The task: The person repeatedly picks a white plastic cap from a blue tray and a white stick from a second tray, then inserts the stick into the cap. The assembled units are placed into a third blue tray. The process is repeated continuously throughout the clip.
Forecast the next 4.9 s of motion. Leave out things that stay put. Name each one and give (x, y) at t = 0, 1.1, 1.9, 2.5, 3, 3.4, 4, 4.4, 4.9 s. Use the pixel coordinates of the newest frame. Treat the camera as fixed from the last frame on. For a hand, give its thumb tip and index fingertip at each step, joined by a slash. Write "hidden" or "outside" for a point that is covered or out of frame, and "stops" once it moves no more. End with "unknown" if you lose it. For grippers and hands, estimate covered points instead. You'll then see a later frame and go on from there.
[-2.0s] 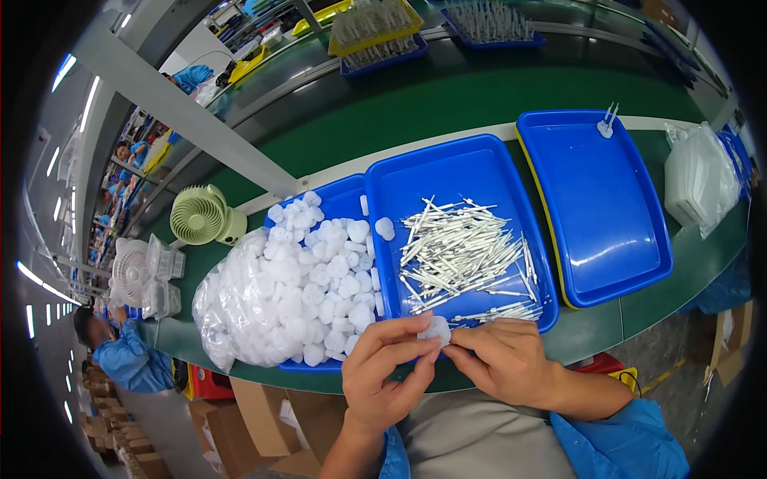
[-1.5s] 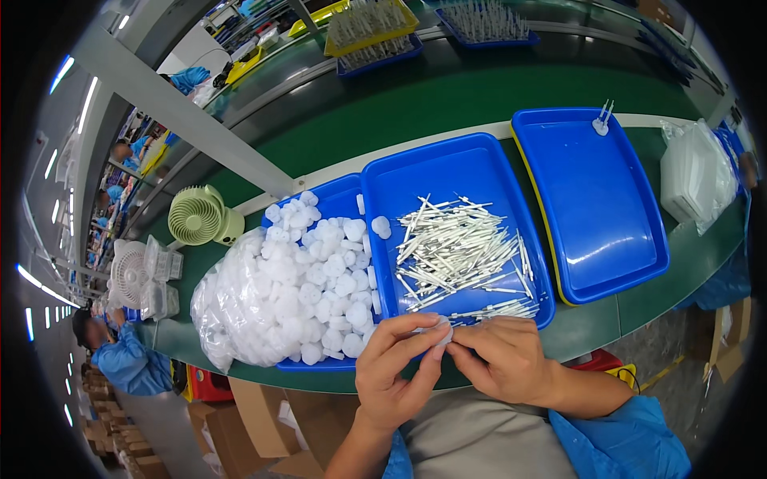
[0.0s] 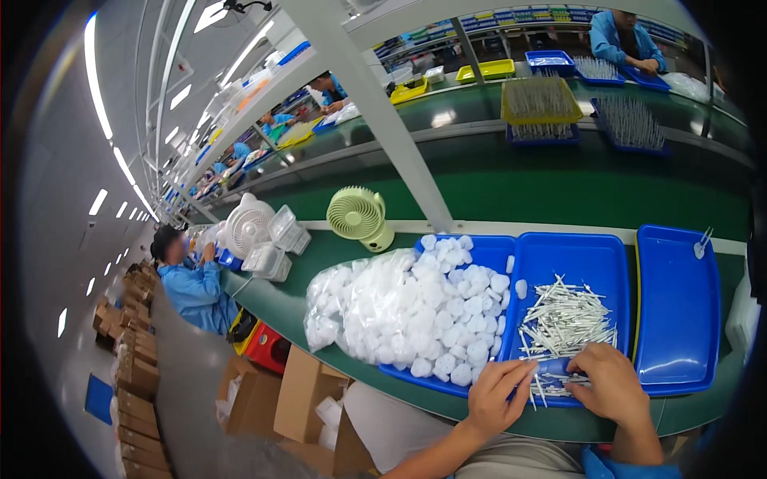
white plastic cap: hidden (515, 351) (533, 347) (531, 354) (533, 354) (533, 357) (533, 352) (535, 351) (540, 345)
thin white stick: (538, 389) (497, 382) (528, 380) (532, 379) (528, 395) stops
thin white stick: (532, 394) (503, 380) (528, 374) hidden hidden hidden hidden hidden (542, 388)
thin white stick: hidden (554, 378) (541, 369) (537, 365) (536, 367) (538, 365) (539, 369) stops
left hand: (528, 374)/(532, 359) (497, 354)/(502, 340) (519, 359)/(523, 341) (517, 371)/(522, 351) (523, 370)/(524, 356) (522, 368)/(525, 358) (524, 370)/(529, 352) (524, 372)/(530, 355) (527, 364)/(531, 332)
right hand: (569, 386)/(574, 374) (564, 387)/(569, 379) (544, 384)/(545, 369) (538, 376)/(541, 364) (537, 378)/(541, 372) (540, 374)/(545, 369) (536, 379)/(540, 364) (536, 377)/(541, 364) (548, 374)/(543, 351)

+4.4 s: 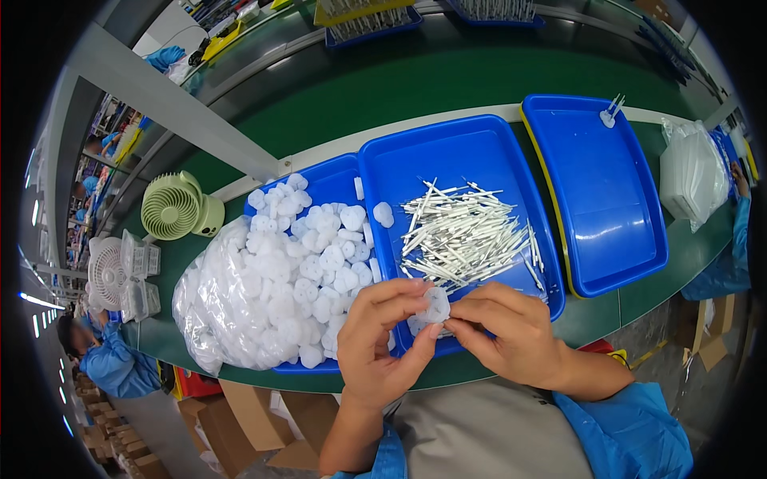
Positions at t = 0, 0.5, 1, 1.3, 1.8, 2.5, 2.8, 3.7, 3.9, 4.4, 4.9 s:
white plastic cap: (433, 307) (435, 293) (591, 117) stops
white plastic cap: hidden hidden hidden hidden (409, 292) (428, 299) (427, 307) (427, 307) (428, 312) (413, 299) (399, 291)
thin white stick: (449, 343) (448, 345) (591, 102) hidden hidden hidden hidden hidden hidden hidden hidden
thin white stick: hidden (465, 334) (597, 103) hidden hidden hidden hidden hidden hidden hidden hidden
thin white stick: (451, 314) (454, 319) (603, 106) hidden hidden hidden hidden hidden hidden hidden hidden
thin white stick: hidden hidden hidden hidden (469, 301) (444, 306) (443, 313) hidden hidden (430, 312) (415, 322)
left hand: (432, 323)/(428, 304) (432, 309)/(420, 269) (361, 308)/(349, 279) (345, 290)/(339, 270) (401, 307)/(400, 281) (425, 314)/(421, 296) (426, 316)/(419, 301) (426, 324)/(420, 308) (428, 326)/(424, 308) (411, 314)/(406, 293) (390, 303)/(384, 290)
right hand: (450, 324)/(449, 308) (464, 313)/(445, 293) (597, 124)/(604, 111) (504, 283)/(504, 272) (468, 313)/(471, 300) (447, 319)/(452, 309) (449, 326)/(455, 317) (445, 324)/(448, 313) (446, 327)/(447, 312) (447, 324)/(447, 309) (461, 307)/(463, 295)

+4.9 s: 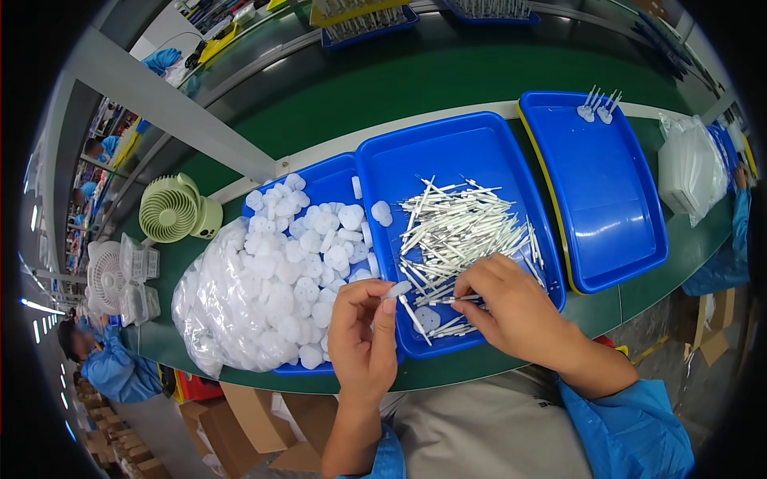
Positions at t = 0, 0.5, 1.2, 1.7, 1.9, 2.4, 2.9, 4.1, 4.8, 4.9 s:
white plastic cap: (398, 290) (418, 291) (417, 298) (424, 303) (425, 303) (430, 305) (426, 307) (396, 289) (412, 293) (412, 292)
thin white stick: (415, 321) (428, 326) (439, 327) (440, 328) (442, 329) (446, 332) hidden (411, 328) (423, 328) (424, 327)
thin white stick: (461, 298) (441, 302) (437, 306) (437, 309) (438, 307) hidden hidden (415, 321) (429, 330) (432, 330)
thin white stick: hidden hidden hidden hidden hidden hidden hidden (448, 297) (440, 313) (442, 313)
left hand: (389, 302)/(383, 289) (408, 306)/(404, 280) (415, 318)/(409, 295) (422, 315)/(413, 295) (425, 312)/(416, 297) (428, 313)/(426, 300) (435, 318)/(420, 297) (384, 302)/(380, 277) (402, 307)/(396, 278) (403, 307)/(397, 278)
right hand: (461, 305)/(462, 293) (448, 311)/(450, 299) (444, 317)/(448, 308) (440, 319)/(448, 311) (443, 319)/(449, 313) (448, 315)/(450, 309) (444, 324)/(446, 308) (461, 309)/(467, 303) (452, 328)/(441, 312) (454, 327)/(444, 312)

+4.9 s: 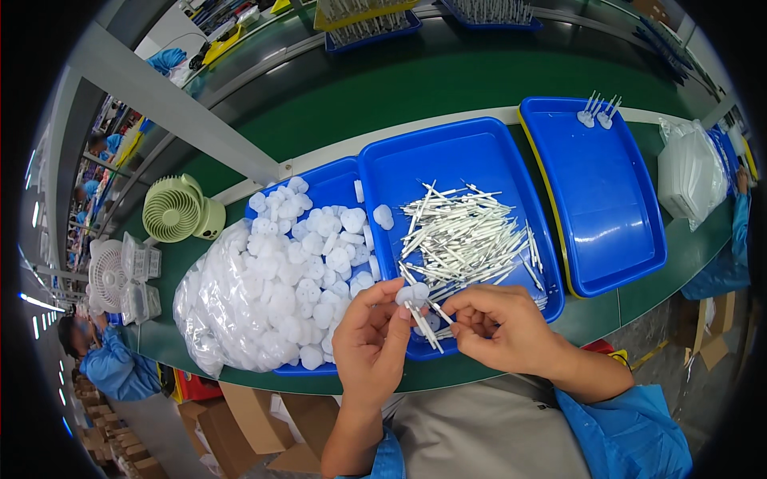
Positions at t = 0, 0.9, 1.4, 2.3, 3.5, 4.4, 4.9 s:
white plastic cap: (412, 295) (415, 302) (420, 310) (423, 312) (418, 305) (569, 120) (569, 120)
white plastic cap: hidden hidden hidden hidden hidden (425, 324) (417, 293)
thin white stick: (424, 329) (439, 330) (442, 343) (445, 345) (437, 356) (572, 103) (572, 103)
thin white stick: (431, 332) (437, 321) hidden hidden (449, 343) (580, 104) (580, 104)
left hand: (404, 309)/(398, 280) (411, 320)/(408, 296) (422, 319)/(413, 304) (420, 323)/(414, 309) (416, 315)/(399, 289) (425, 333)/(422, 319) (410, 308)/(406, 287)
right hand: (454, 329)/(444, 314) (441, 324)/(441, 310) (438, 327)/(445, 319) (439, 325)/(441, 316) (453, 322)/(433, 300) (505, 310)/(502, 298) (470, 316)/(471, 306)

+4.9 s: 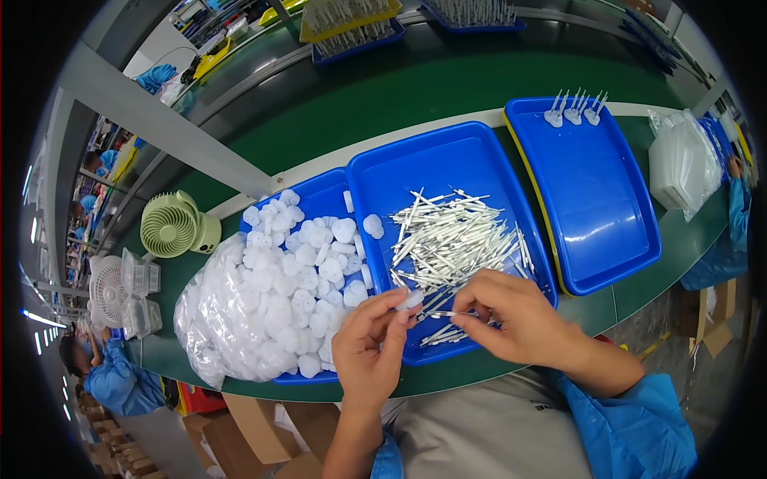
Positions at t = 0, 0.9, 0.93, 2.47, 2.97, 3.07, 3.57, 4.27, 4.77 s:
white plastic cap: (409, 299) (424, 314) (424, 314) (422, 322) (415, 319) (410, 313) (415, 307) (414, 310) (420, 314)
thin white stick: (453, 314) (439, 317) (439, 317) hidden (435, 330) (432, 329) (419, 338) (428, 342) (441, 338)
left hand: (403, 315)/(398, 294) (421, 322)/(414, 306) (423, 323)/(415, 306) (426, 338)/(416, 317) (414, 335)/(410, 313) (411, 332)/(404, 314) (403, 317)/(397, 296) (408, 326)/(406, 303) (420, 325)/(413, 310)
right hand: (462, 320)/(463, 310) (447, 328)/(440, 312) (446, 328)/(439, 314) (439, 339)/(441, 324) (452, 335)/(447, 315) (481, 319)/(478, 301) (447, 325)/(452, 313) (443, 332)/(446, 320) (439, 330)/(442, 319)

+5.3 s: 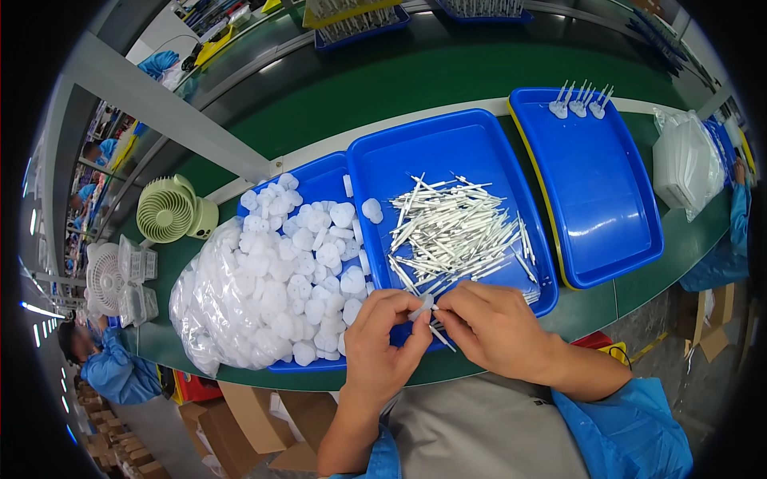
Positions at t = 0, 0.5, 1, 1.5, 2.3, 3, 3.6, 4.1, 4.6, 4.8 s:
white plastic cap: (422, 307) (418, 309) (421, 310) (401, 295) (416, 291) (417, 302) (422, 307) stops
thin white stick: (442, 339) (435, 337) (428, 335) (419, 332) (439, 326) (442, 328) (445, 343) (440, 331) hidden hidden
thin white stick: (435, 309) (432, 314) (429, 319) (427, 324) (434, 318) (440, 321) hidden hidden hidden hidden
thin white stick: hidden hidden hidden (475, 300) (447, 306) (437, 307) (437, 311) hidden hidden hidden
left hand: (418, 313)/(416, 301) (416, 323)/(411, 303) (414, 323)/(416, 298) (393, 306)/(388, 293) (409, 308)/(404, 282) (417, 318)/(411, 296) (422, 313)/(416, 302) (423, 321)/(415, 303) stops
right hand: (441, 316)/(449, 311) (436, 323)/(438, 310) (439, 328)/(439, 313) (488, 307)/(486, 294) (458, 320)/(452, 303) (443, 320)/(445, 308) (440, 320)/(448, 311) (439, 319)/(446, 310) (438, 328)/(442, 315) (438, 328)/(444, 317)

